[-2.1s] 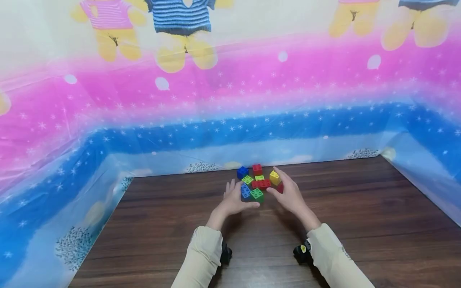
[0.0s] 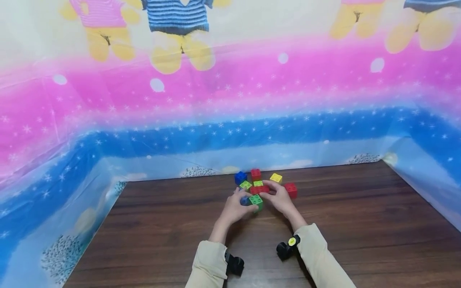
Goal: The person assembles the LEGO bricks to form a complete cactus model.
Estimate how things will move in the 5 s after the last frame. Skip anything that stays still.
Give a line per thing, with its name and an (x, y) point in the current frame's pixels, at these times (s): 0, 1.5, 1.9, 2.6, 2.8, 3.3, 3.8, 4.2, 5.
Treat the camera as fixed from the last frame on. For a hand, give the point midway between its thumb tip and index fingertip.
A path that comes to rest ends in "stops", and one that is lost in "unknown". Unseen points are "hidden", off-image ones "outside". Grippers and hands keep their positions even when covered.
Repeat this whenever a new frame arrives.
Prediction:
long red brick: (259, 190) (260, 193) (262, 191) (266, 185) (266, 184) (272, 180) (273, 179) (272, 180) (266, 192)
right hand: (256, 184) (255, 189) (256, 187) (259, 182) (260, 182) (264, 176) (266, 176) (262, 177) (256, 186)

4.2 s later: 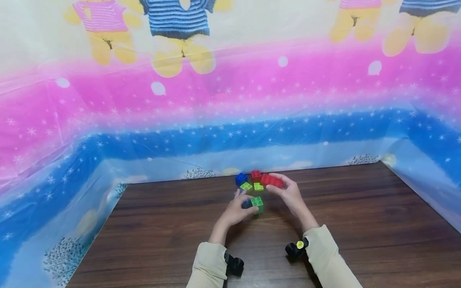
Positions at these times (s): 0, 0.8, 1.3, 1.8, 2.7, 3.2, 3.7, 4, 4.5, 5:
long red brick: (272, 181) (266, 193) (265, 194) (263, 196) stops
right hand: (263, 178) (256, 187) (255, 189) (253, 191) (252, 193) stops

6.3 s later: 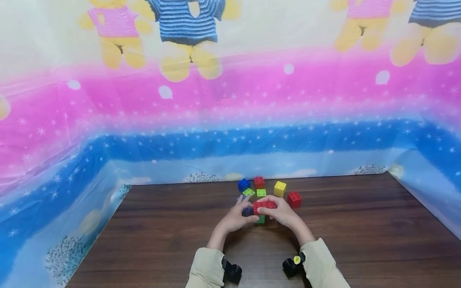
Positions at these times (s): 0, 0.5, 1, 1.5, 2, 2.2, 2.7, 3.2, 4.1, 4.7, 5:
left hand: (252, 209) (252, 210) (250, 207) (243, 198) (245, 188) (244, 188) (245, 189) (246, 191) (245, 190) (242, 185) (241, 182)

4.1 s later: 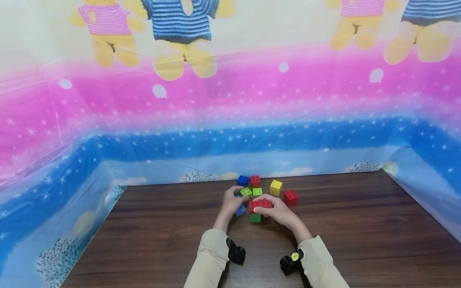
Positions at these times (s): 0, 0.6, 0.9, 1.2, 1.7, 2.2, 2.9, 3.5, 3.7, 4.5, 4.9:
lime green square brick: (246, 192) (243, 188) (242, 185) (245, 184) (244, 190) (248, 192) (254, 199) stops
left hand: (241, 189) (238, 185) (237, 181) (240, 181) (240, 187) (243, 189) (249, 195) stops

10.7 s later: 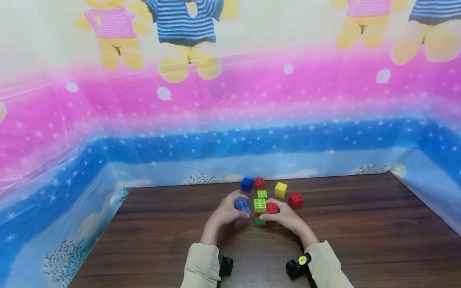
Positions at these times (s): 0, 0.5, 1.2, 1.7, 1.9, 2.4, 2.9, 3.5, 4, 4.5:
long light blue brick: (242, 206) (243, 207) (243, 208) (244, 209) (243, 209) (244, 210) (244, 213) (244, 211) (242, 204) (242, 197)

